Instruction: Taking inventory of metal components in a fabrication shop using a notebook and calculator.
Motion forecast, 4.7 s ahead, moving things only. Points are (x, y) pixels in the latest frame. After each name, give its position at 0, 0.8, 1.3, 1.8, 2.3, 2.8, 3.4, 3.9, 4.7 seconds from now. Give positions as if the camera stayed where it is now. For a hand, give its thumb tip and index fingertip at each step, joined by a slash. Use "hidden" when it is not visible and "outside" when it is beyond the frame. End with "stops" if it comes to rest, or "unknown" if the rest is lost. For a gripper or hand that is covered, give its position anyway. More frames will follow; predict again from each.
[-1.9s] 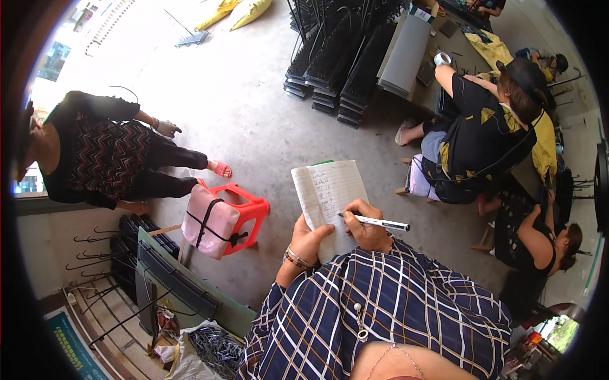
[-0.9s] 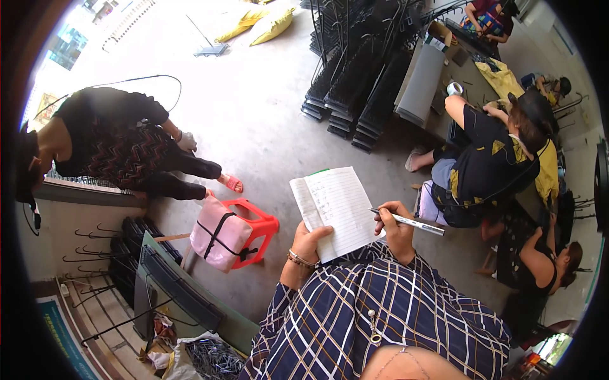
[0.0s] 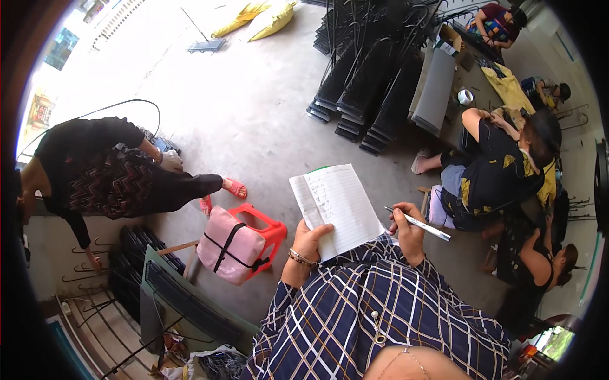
lined paper notebook: (336, 209) (231, 117) (191, 83) (182, 84) (189, 30) (205, 12) outside outside (227, 25)
white pen with black grip: (418, 223) (303, 68) (255, 45) (212, 40) (213, 21) (212, 26) (211, 32) (203, 31) (189, 63)
left hand: (330, 226)/(326, 211) (231, 125)/(228, 124) (188, 88)/(189, 87) (176, 87)/(179, 88) (183, 35)/(186, 35) (198, 16)/(202, 14) (219, 2)/outside outside (221, 22)/(229, 25)
right hand: (397, 210)/(394, 206) (285, 74)/(284, 75) (243, 51)/(244, 53) (202, 43)/(204, 45) (207, 24)/(209, 25) (214, 24)/(215, 25) (219, 26)/(221, 27) (214, 26)/(215, 28) (200, 56)/(202, 59)

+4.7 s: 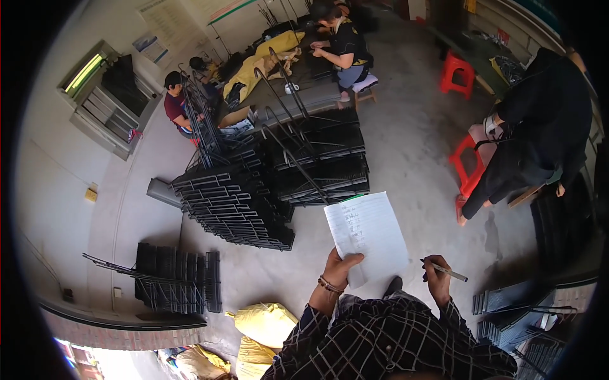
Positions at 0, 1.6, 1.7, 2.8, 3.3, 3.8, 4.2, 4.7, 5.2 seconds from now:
lined paper notebook: (367, 236) (413, 94) (411, 91) (402, 25) (398, 14) (391, 6) (384, 3) outside outside
white pen with black grip: (444, 271) (460, 103) (459, 98) (432, 26) (417, 13) (405, 6) outside outside outside
left hand: (362, 258)/(360, 242) (411, 97)/(405, 97) (410, 94)/(404, 94) (403, 25)/(399, 26) (399, 15)/(397, 16) (391, 6)/(388, 8) (386, 3)/(382, 5) outside/(376, 0) outside
right hand: (427, 262)/(425, 262) (450, 98)/(449, 99) (448, 93)/(448, 94) (426, 25)/(427, 29) (414, 14)/(415, 14) (402, 7)/(403, 7) outside outside outside

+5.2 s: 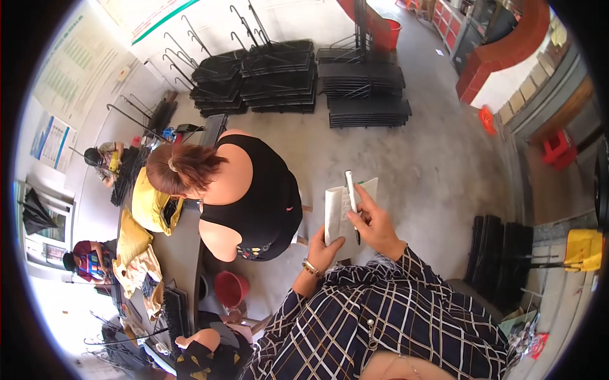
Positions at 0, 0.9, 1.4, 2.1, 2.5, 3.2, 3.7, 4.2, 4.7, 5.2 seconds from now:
lined paper notebook: (346, 207) (342, 197) (335, 202) (340, 201) (338, 201) (345, 195) (364, 187) (425, 157) (458, 116) (464, 70)
white pen with black grip: (353, 205) (351, 179) (344, 187) (349, 198) (345, 200) (318, 198) (338, 187) (405, 149) (444, 105) (453, 62)
left hand: (345, 240)/(339, 224) (344, 217)/(339, 207) (339, 222)/(333, 211) (347, 224)/(341, 213) (349, 225)/(341, 212) (344, 216)/(334, 205) (359, 207)/(351, 196) (421, 169)/(413, 164) (454, 118)/(448, 118) (462, 69)/(458, 71)
right hand: (353, 215)/(359, 186) (353, 193)/(351, 152) (346, 198)/(339, 157) (352, 207)/(345, 169) (348, 209)/(343, 169) (381, 175)/(380, 163) (392, 182)/(389, 174) (448, 160)/(445, 155) (474, 122)/(472, 122) (478, 75)/(476, 77)

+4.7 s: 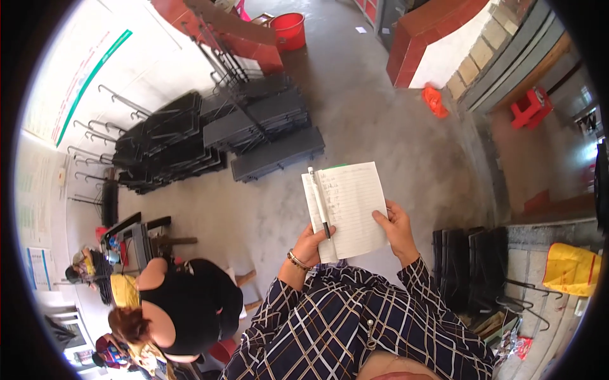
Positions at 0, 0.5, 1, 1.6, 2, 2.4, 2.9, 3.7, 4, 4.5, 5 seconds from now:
lined paper notebook: (346, 211) (364, 94) (355, 23) outside outside outside outside outside outside outside outside
white pen with black grip: (320, 202) (343, 86) (337, 21) outside outside outside outside outside outside outside outside
left hand: (333, 229)/(333, 215) (356, 101)/(354, 99) (353, 26)/(349, 29) outside outside outside outside outside outside outside outside
right hand: (375, 214)/(377, 202) (391, 94)/(391, 93) (373, 21)/(371, 23) outside outside outside outside outside outside outside outside

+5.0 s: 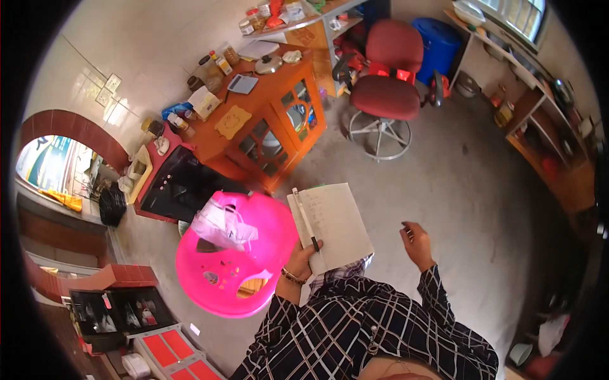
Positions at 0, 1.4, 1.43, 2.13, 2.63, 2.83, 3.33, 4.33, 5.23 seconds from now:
lined paper notebook: (330, 227) (258, 98) (256, 98) (245, 92) stops
white pen with black grip: (306, 219) (245, 109) (243, 109) (236, 103) stops
left hand: (320, 244)/(316, 229) (262, 100)/(258, 107) (260, 100)/(256, 107) (249, 91)/(246, 100) stops
right hand: (403, 232)/(404, 225) (262, 73)/(257, 73) (261, 74)/(256, 74) (253, 80)/(248, 81) (254, 87)/(250, 90) (254, 89)/(249, 91) (254, 92)/(250, 95) (256, 89)/(252, 90) (258, 85)/(255, 87)

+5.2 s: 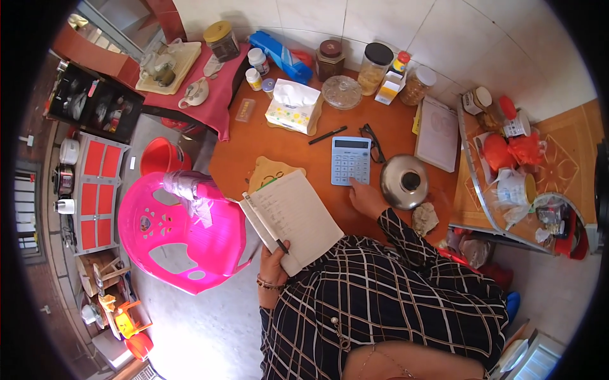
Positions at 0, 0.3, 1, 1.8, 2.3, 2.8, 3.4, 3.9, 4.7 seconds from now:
right hand: (352, 190)/(352, 180) (360, 193)/(361, 183) (340, 188)/(339, 177) (351, 187)/(349, 178) (361, 192)/(359, 182) (344, 188)/(341, 177) (351, 186)/(348, 178) (366, 194)/(365, 183) (363, 193)/(362, 179)

